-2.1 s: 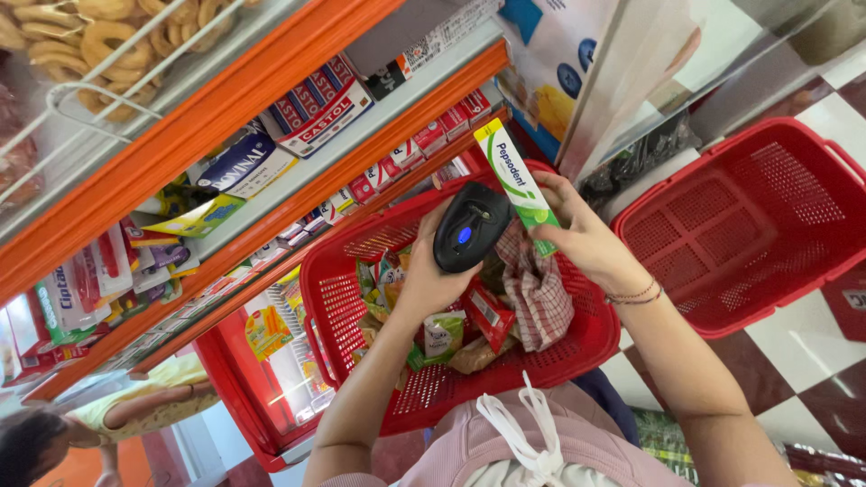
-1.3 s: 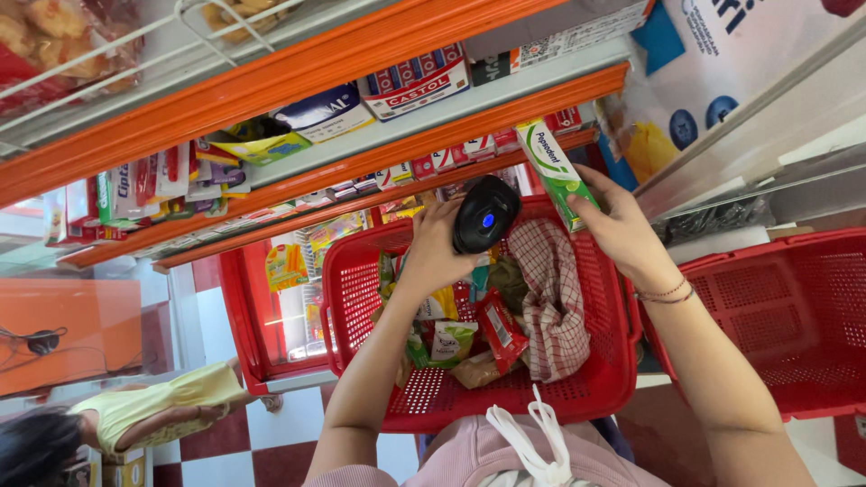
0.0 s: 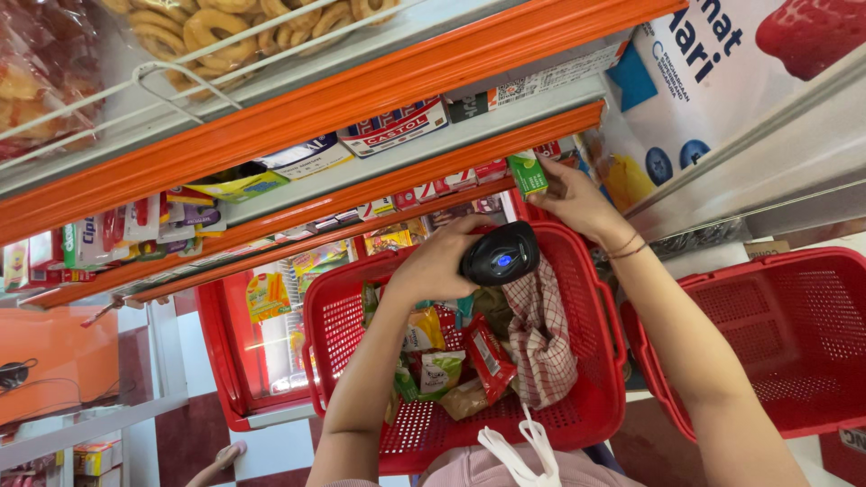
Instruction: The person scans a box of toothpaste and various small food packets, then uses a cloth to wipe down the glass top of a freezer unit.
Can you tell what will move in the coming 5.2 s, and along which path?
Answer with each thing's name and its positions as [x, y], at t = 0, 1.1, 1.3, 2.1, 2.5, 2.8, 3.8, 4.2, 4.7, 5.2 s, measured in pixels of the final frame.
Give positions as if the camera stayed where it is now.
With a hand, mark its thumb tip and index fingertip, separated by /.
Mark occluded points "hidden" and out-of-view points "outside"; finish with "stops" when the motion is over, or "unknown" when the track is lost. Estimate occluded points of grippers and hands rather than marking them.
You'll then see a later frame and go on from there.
black barcode scanner: [499, 254] [485, 256] [443, 270] [452, 251] [481, 274] [486, 286] [478, 285] [443, 326] [445, 304] [457, 274]
green Pepsodent toothpaste box: [528, 173] [512, 150] stops
red and white checkered cloth: [541, 331] [541, 331] [541, 331] [541, 331] [541, 331] [547, 288] [539, 283] [534, 288] [552, 357] [539, 346]
olive green cloth: [492, 308] [492, 308] [492, 308] [492, 308] [492, 308] [492, 308] [492, 308] [492, 308] [492, 308] [516, 285]
cream Twister snack packet: hidden hidden hidden hidden hidden hidden [489, 306] [451, 347] stops
red shopping basket with snack packets: [463, 345] [463, 345] [463, 345] [475, 302] [484, 304] stops
left hand: [488, 289]/[500, 246] [471, 291]/[482, 242] [430, 307]/[439, 262] [431, 278]/[441, 246] [450, 296]/[472, 258] [454, 301]/[484, 273] [446, 300]/[457, 286] [410, 324]/[422, 319] [417, 316]/[425, 295] [432, 294]/[445, 270]
right hand: [529, 198]/[530, 154] [558, 191]/[566, 168] [578, 265]/[596, 233] [596, 289]/[612, 273] [497, 336]/[487, 311] [498, 328]/[504, 315] [514, 286]/[514, 275] [522, 293]/[511, 260] [542, 342]/[525, 335] [527, 304]/[521, 265]

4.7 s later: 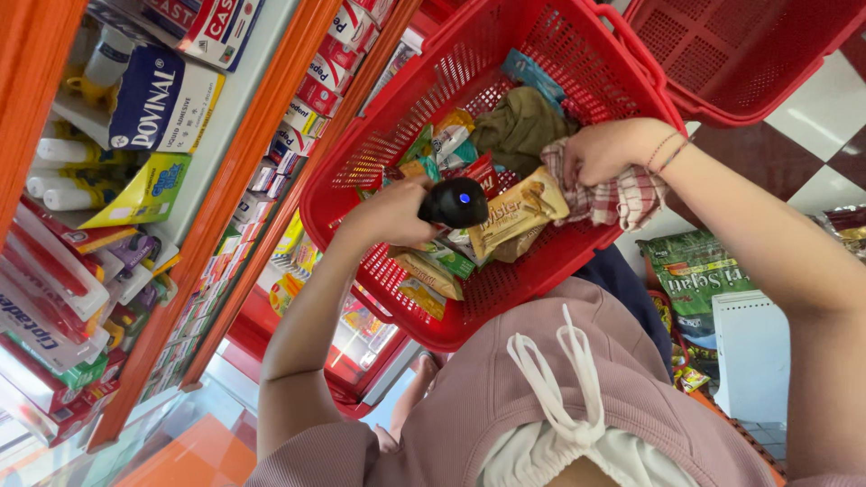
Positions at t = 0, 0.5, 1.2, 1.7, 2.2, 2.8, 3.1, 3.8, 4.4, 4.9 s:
black barcode scanner: [456, 203] [448, 164] [445, 146] [453, 157] [430, 150] [448, 151] [459, 197] [431, 195] [367, 162] [358, 94]
small red Pepsodent toothpaste box: hidden hidden [511, 133] [511, 119] [539, 115] [566, 140] [570, 124] [555, 127] outside outside
red and white checkered cloth: [605, 187] [585, 183] [596, 224] [561, 195] stops
olive green cloth: [520, 129] [515, 130] [541, 204] [517, 174] stops
left hand: [434, 234]/[431, 207] [434, 202]/[434, 167] [427, 188]/[424, 153] [429, 197]/[431, 163] [431, 195]/[421, 147] [483, 198]/[478, 159] [471, 231]/[463, 217] [455, 230]/[449, 214] [408, 182]/[407, 181] [394, 126]/[378, 112]
right hand: [586, 177]/[563, 182] [548, 146]/[517, 108] [602, 195]/[569, 175] [510, 139]/[532, 119] [565, 119]/[579, 83] [622, 168]/[615, 116] [636, 161]/[638, 115] [661, 127]/[612, 129] outside outside

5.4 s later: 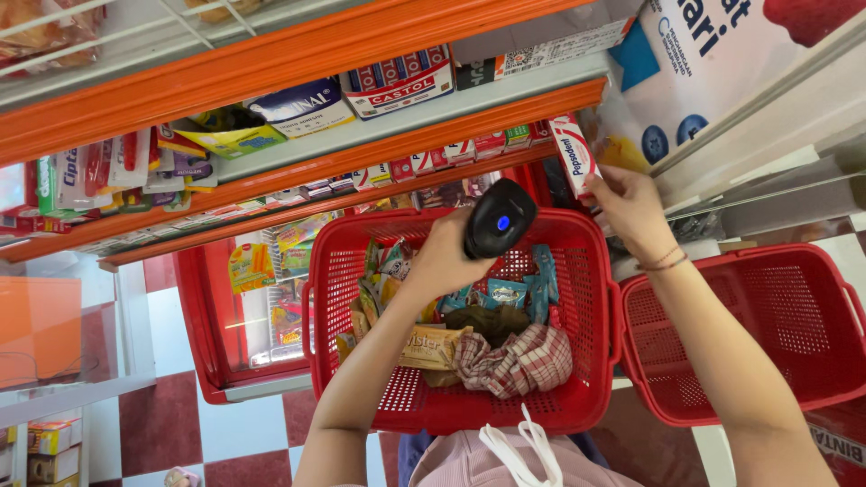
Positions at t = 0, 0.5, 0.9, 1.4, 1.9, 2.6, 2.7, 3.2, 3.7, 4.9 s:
black barcode scanner: [498, 219] [522, 239] [526, 239] [521, 245] [458, 267] [402, 247] [398, 242] [417, 240] [410, 227] [414, 222]
small red Pepsodent toothpaste box: [574, 156] [559, 134] [557, 130] [559, 128] [537, 166] stops
left hand: [497, 250]/[489, 228] [512, 266]/[515, 228] [517, 262]/[521, 224] [510, 270]/[516, 230] [444, 301]/[448, 269] [393, 290]/[390, 271] [392, 283]/[390, 268] [399, 280]/[398, 260] [396, 271]/[394, 256] [400, 263]/[399, 250]
right hand: [589, 178]/[580, 174] [569, 150]/[570, 145] [563, 136]/[564, 131] [569, 131]/[571, 124] [567, 171]/[578, 149] [408, 309]/[405, 253] [412, 301]/[411, 240] [434, 306]/[431, 274] [417, 268]/[408, 254] [429, 287]/[436, 261]

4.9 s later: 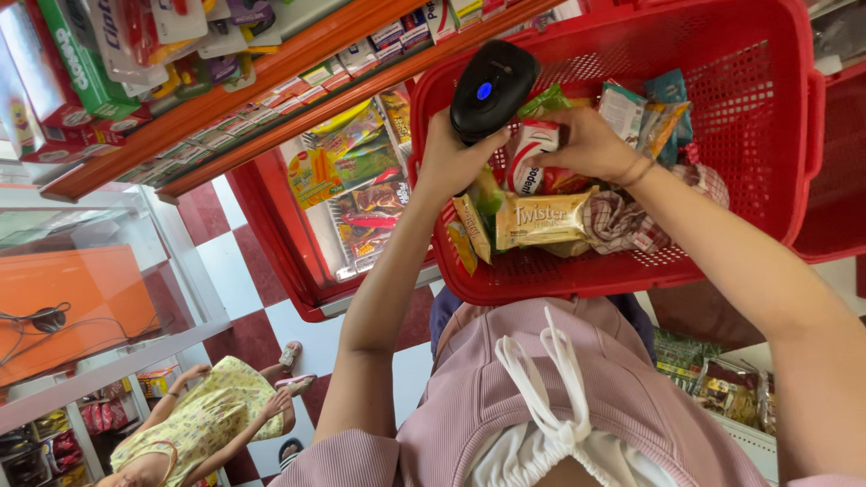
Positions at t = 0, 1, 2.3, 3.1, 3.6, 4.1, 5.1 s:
black barcode scanner: [492, 91] [600, 107] stops
large red Pepsodent toothpaste box: [532, 157] [814, 319] [822, 266] [752, 236] [664, 186] [607, 88] [632, 93]
red and white checkered cloth: [649, 214] [662, 225] [504, 148] stops
olive green cloth: hidden hidden [630, 198] [846, 107] [675, 133] [555, 185] [470, 179]
left hand: [505, 133]/[498, 117] [638, 247]/[663, 174] [643, 202]/[616, 196] [808, 212]/outside [709, 225]/[756, 142] [577, 249]/[602, 215] [471, 197]/[459, 148]
right hand: [532, 165]/[534, 132] outside outside/[856, 209] [807, 193]/[819, 141] [719, 133]/[704, 76] [649, 56]/[626, 18] [693, 12]/outside

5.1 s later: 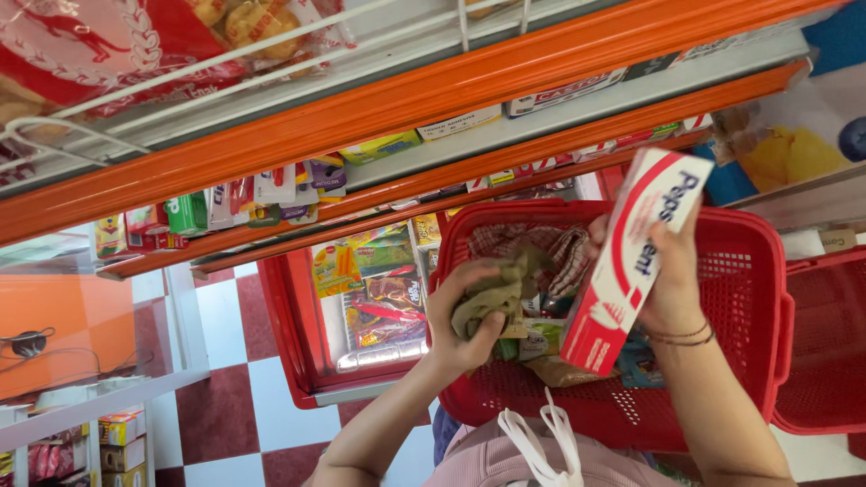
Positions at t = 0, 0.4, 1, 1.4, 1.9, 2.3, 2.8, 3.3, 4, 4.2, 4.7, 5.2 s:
large red Pepsodent toothpaste box: [636, 260] [574, 298] [652, 273] [596, 329] [595, 294] [718, 254] [695, 313] [811, 285] [784, 346] [757, 337] [624, 286] [527, 264]
red and white checkered cloth: [539, 250] [539, 250] [539, 250] [539, 250] [539, 250] [539, 250] [539, 250] [539, 250] [519, 229] [532, 228] [625, 317] [513, 308]
olive green cloth: [497, 295] [538, 256] [509, 278] [565, 289] [592, 251] [621, 326] [680, 266] [702, 321] [624, 332] stops
left hand: [498, 314]/[493, 271] [572, 307]/[568, 257] [523, 310]/[524, 268] [595, 324]/[588, 288] [624, 272]/[610, 243] [615, 374]/[640, 355] [653, 382]/[675, 279] [673, 398]/[722, 366] [547, 261]/[531, 207] [540, 250]/[534, 208] [615, 382]/[617, 324] [537, 350]/[508, 315]
right hand: [684, 220]/[645, 180] [577, 276]/[572, 240] [656, 258]/[671, 219] [580, 320]/[584, 265] [597, 293]/[593, 263] [753, 263]/[693, 239] [736, 299]/[684, 254] [864, 310]/[811, 268] outside/[803, 301] [831, 336]/[778, 290] [636, 307]/[613, 251] [538, 266]/[549, 217]

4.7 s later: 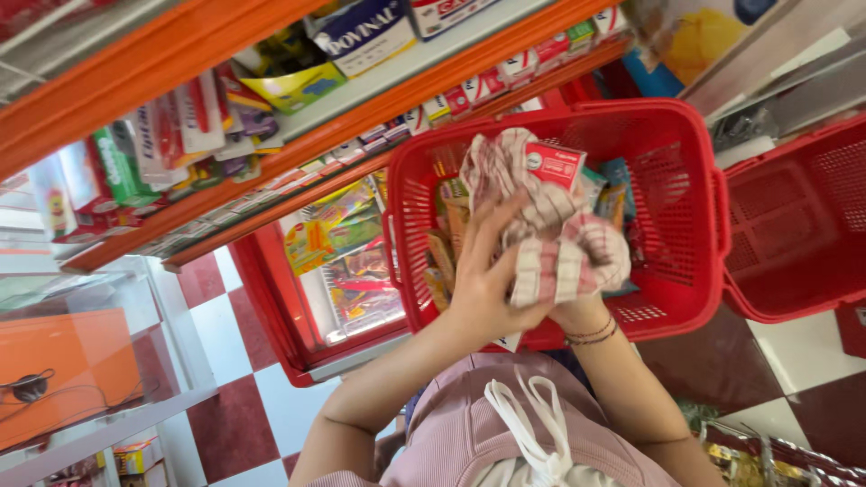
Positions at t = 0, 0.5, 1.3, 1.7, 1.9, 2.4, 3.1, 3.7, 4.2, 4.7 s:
large red Pepsodent toothpaste box: [548, 203] [457, 200] [427, 263] [420, 242] [403, 230] [404, 168] [380, 183] [389, 267] [421, 146] [378, 183]
red and white checkered cloth: [548, 230] [352, 245] [273, 191] [275, 203] [315, 212] [234, 320] [228, 346] [269, 248] [250, 355] [240, 305]
left hand: [549, 295]/[537, 236] [467, 275]/[427, 241] [340, 209]/[318, 178] [386, 232]/[378, 215] [394, 222]/[388, 211] [420, 334]/[404, 282] [382, 308]/[375, 274] [368, 238]/[368, 226] [399, 294]/[393, 278] [356, 263]/[335, 245]
right hand: [558, 219]/[536, 172] [465, 199]/[472, 150] [406, 266]/[386, 205] [409, 228]/[396, 196] [401, 219]/[399, 182] [389, 173]/[419, 109] [400, 194]/[408, 145] [387, 260]/[375, 214] [439, 161]/[412, 166] [382, 221]/[365, 206]

